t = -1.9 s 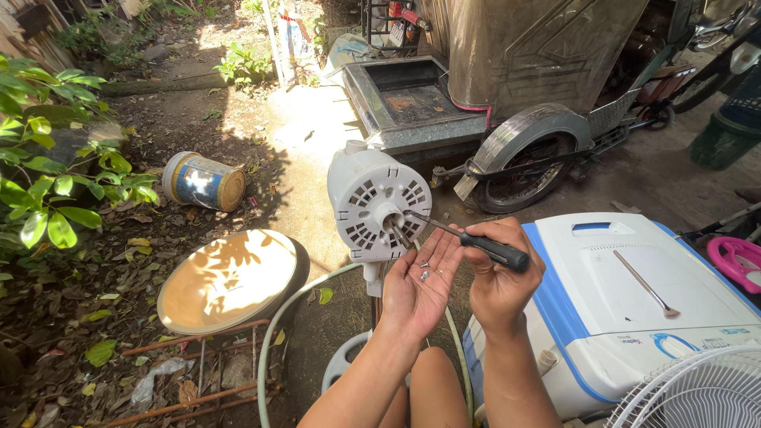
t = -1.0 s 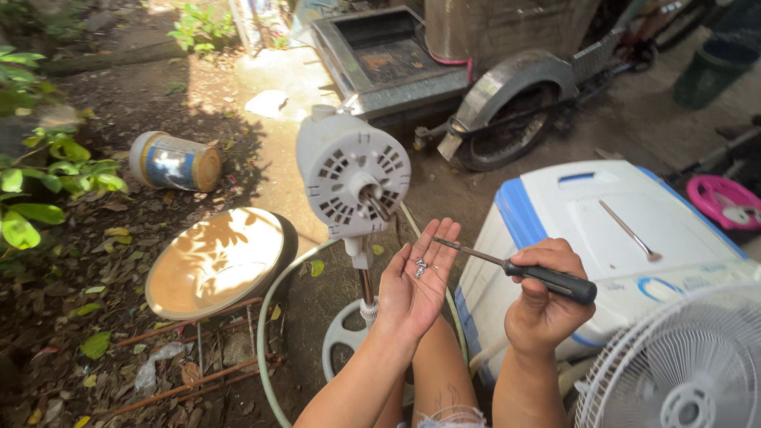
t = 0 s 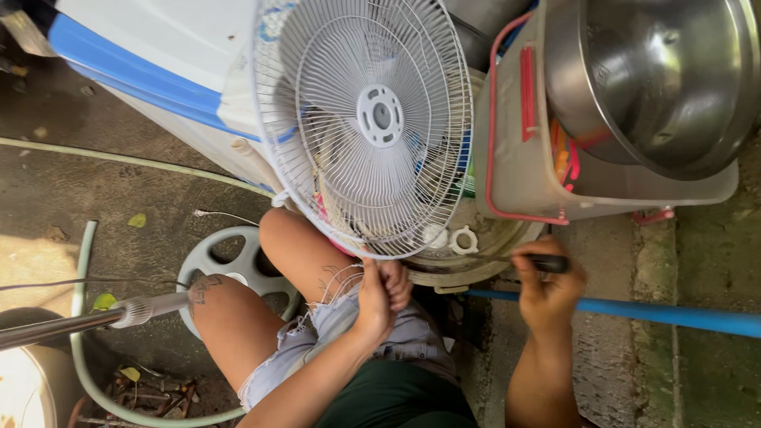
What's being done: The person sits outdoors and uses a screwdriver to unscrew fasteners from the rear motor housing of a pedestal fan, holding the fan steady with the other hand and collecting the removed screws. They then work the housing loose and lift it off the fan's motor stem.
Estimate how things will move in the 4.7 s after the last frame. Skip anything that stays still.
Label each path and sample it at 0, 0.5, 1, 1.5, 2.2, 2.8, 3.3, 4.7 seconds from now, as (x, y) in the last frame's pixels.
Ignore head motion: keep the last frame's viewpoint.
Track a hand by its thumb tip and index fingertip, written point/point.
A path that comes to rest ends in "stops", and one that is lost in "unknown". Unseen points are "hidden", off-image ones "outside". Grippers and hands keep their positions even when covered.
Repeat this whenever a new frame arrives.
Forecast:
black-handled screwdriver: (523, 260) (495, 260) (507, 264) (516, 268) (361, 258) (30, 163) (47, 204) (71, 193)
white pedestal fan with motor housing: (83, 323) (83, 323) (83, 323) (83, 323) (83, 323) (83, 323) outside outside
left hand: (369, 252)/(388, 287) (458, 263)/(454, 261) (452, 258)/(459, 255) (434, 266)/(456, 248) (283, 293)/(293, 272) outside outside outside
right hand: (516, 255)/(520, 251) (482, 258)/(493, 251) (496, 260)/(506, 255) (518, 261)/(520, 260) (368, 273)/(354, 237) outside outside (58, 270)/outside

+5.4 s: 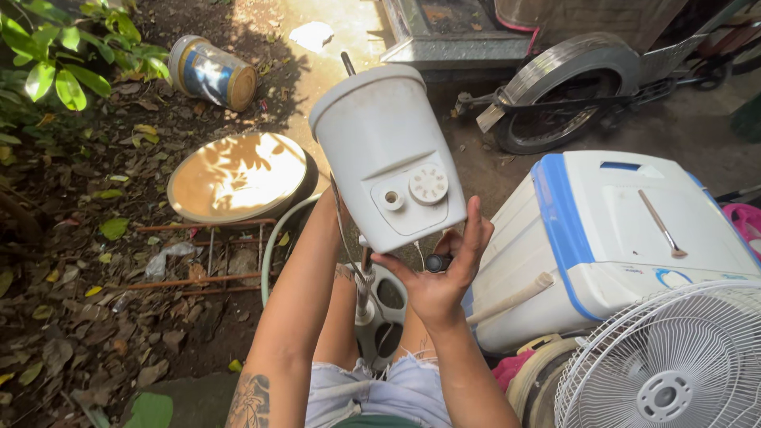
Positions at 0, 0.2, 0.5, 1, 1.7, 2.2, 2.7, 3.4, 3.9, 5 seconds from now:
black-handled screwdriver: (438, 262) (441, 266) (461, 274) (546, 319) (468, 304) (451, 306) (451, 305) (452, 303) (422, 250) (440, 248)
white pedestal fan with motor housing: (386, 160) (386, 156) (382, 161) (368, 153) (346, 157) (350, 151) (350, 150) (353, 147) (335, 120) (336, 135)
left hand: (389, 145)/(403, 137) (370, 159)/(381, 150) (295, 153)/(311, 144) (426, 254)/(414, 203) (391, 213)/(401, 187) (388, 222)/(398, 183) (391, 222)/(399, 184) (394, 215)/(403, 184) (376, 206)/(374, 147) (417, 236)/(432, 230)
right hand: (374, 260)/(479, 202) (382, 253)/(476, 201) (423, 265)/(478, 218) (610, 356)/(562, 314) (470, 317)/(484, 288) (444, 314)/(458, 282) (444, 314)/(456, 285) (448, 310)/(457, 283) (424, 274)/(425, 241) (456, 283)/(434, 247)

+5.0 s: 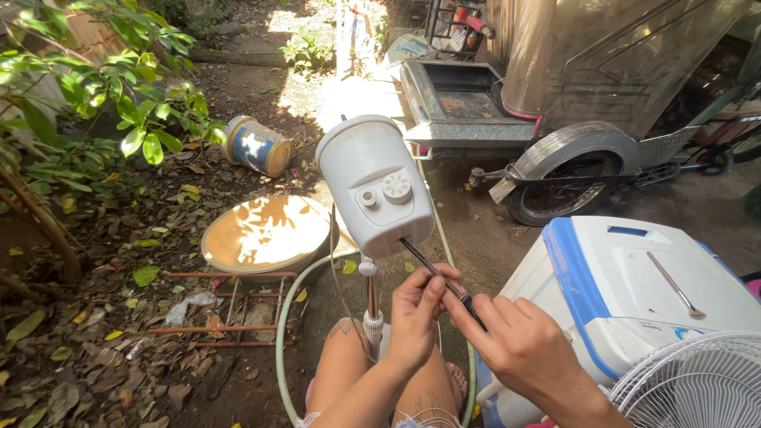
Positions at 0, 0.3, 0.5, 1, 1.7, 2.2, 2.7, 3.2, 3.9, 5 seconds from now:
black-handled screwdriver: (458, 294) (452, 302) (445, 299) (434, 303) (441, 305) (441, 309) (447, 312) (451, 317) (460, 319) (459, 320)
left hand: (436, 283)/(450, 279) (424, 272)/(439, 280) (418, 270)/(432, 278) (411, 268)/(422, 272) (413, 271)/(427, 273) (415, 269)/(424, 270) (415, 269)/(425, 267) (417, 272)/(425, 268) (422, 276)/(432, 272) (422, 275)/(434, 266)
right hand: (474, 327)/(453, 290) (467, 335)/(483, 319) (472, 335)/(484, 325) (447, 358)/(475, 328) (457, 356)/(471, 349) (468, 354)/(484, 360) (468, 367)/(493, 351) (477, 363)/(492, 371) (493, 377)/(510, 363) (480, 364)/(496, 358)

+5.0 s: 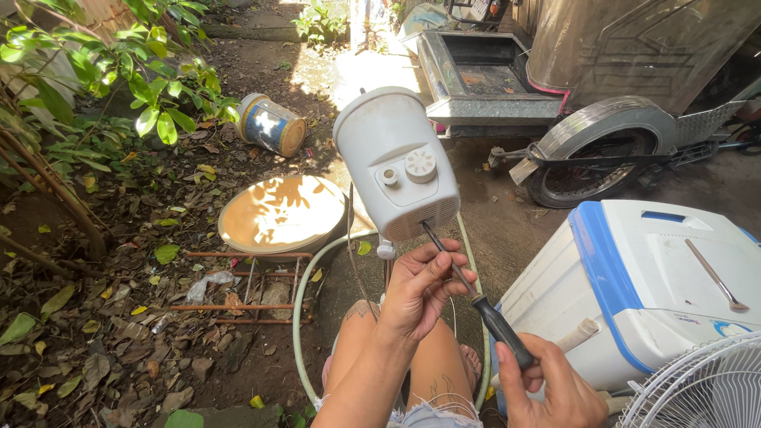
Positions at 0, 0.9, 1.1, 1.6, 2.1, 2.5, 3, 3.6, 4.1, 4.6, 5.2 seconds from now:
black-handled screwdriver: (480, 302) (481, 304) (482, 305) (482, 299) (484, 298) (482, 306) (485, 304) (482, 309) (487, 308) (497, 320) (541, 333)
long silver screw: hidden hidden hidden hidden hidden hidden hidden hidden hidden (433, 232) (452, 253)
left hand: (442, 256)/(454, 248) (440, 252)/(457, 244) (439, 258)/(459, 249) (445, 255)/(455, 248) (441, 255)/(455, 241) (435, 246)/(448, 238) (434, 245)/(449, 235) (440, 245)/(454, 231) (425, 238)/(446, 228) (422, 236)/(438, 232) (443, 264)/(462, 272)
right hand: (501, 347)/(517, 341) (505, 350)/(519, 348) (506, 361)/(528, 335) (499, 351)/(520, 338) (510, 349)/(521, 320) (476, 370)/(529, 309) (501, 344)/(518, 308) (501, 341)/(505, 314) (492, 344)/(512, 319) (508, 359)/(522, 341) (545, 359)/(570, 345)

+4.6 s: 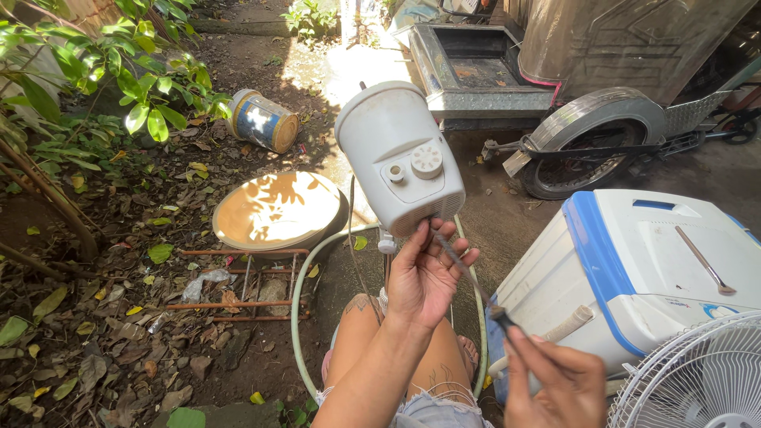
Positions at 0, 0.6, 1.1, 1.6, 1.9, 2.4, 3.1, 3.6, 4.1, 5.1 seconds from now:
black-handled screwdriver: (496, 311) (539, 323) outside outside outside outside (473, 375) (398, 272) (395, 264) (434, 292)
white pedestal fan with motor housing: (398, 158) (398, 158) (398, 158) (398, 158) (398, 158) (398, 158) (398, 158) (405, 160) (407, 161) (325, 181)
long silver screw: (430, 226) (450, 246) (519, 384) outside hidden hidden hidden hidden hidden hidden
left hand: (419, 230)/(435, 226) (441, 257)/(461, 265) (511, 387)/(515, 407) outside outside outside (420, 348)/(423, 343) (367, 247)/(362, 226) (399, 229)/(394, 213) (356, 217)/(343, 186)
right hand: (507, 350)/(521, 331) (544, 349)/(569, 335) outside outside outside outside (459, 366)/(462, 362) (375, 268)/(395, 265) (384, 265)/(398, 262) (413, 276)/(412, 274)

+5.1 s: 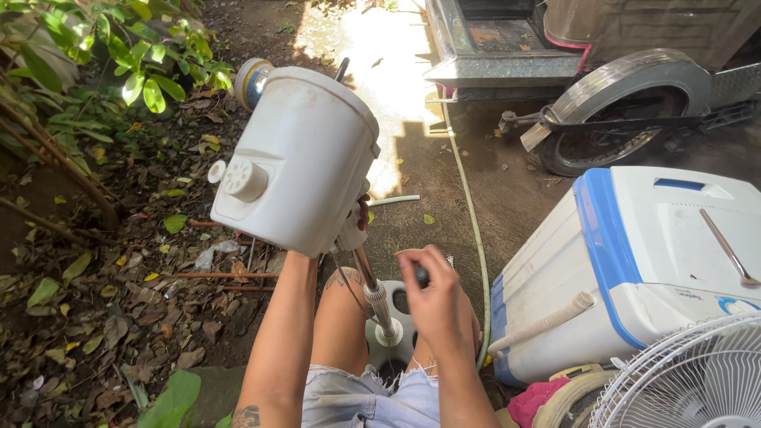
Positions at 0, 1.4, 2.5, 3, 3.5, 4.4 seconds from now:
black-handled screwdriver: (422, 276) (410, 255) (458, 286) (486, 277) (456, 249) (463, 246)
white pedestal fan with motor housing: (297, 160) (424, 135) (494, 143) (475, 150) (474, 157) (473, 162)
left hand: (348, 195)/(336, 162) (416, 198)/(410, 176) (463, 209)/(454, 194) (449, 224)/(445, 222) (437, 225)/(439, 220) (439, 222)/(440, 219)
right hand: (401, 259)/(401, 256) (392, 233)/(385, 244) (441, 227)/(430, 243) (443, 236)/(438, 250) (437, 253)/(446, 253) (439, 251)/(445, 251)

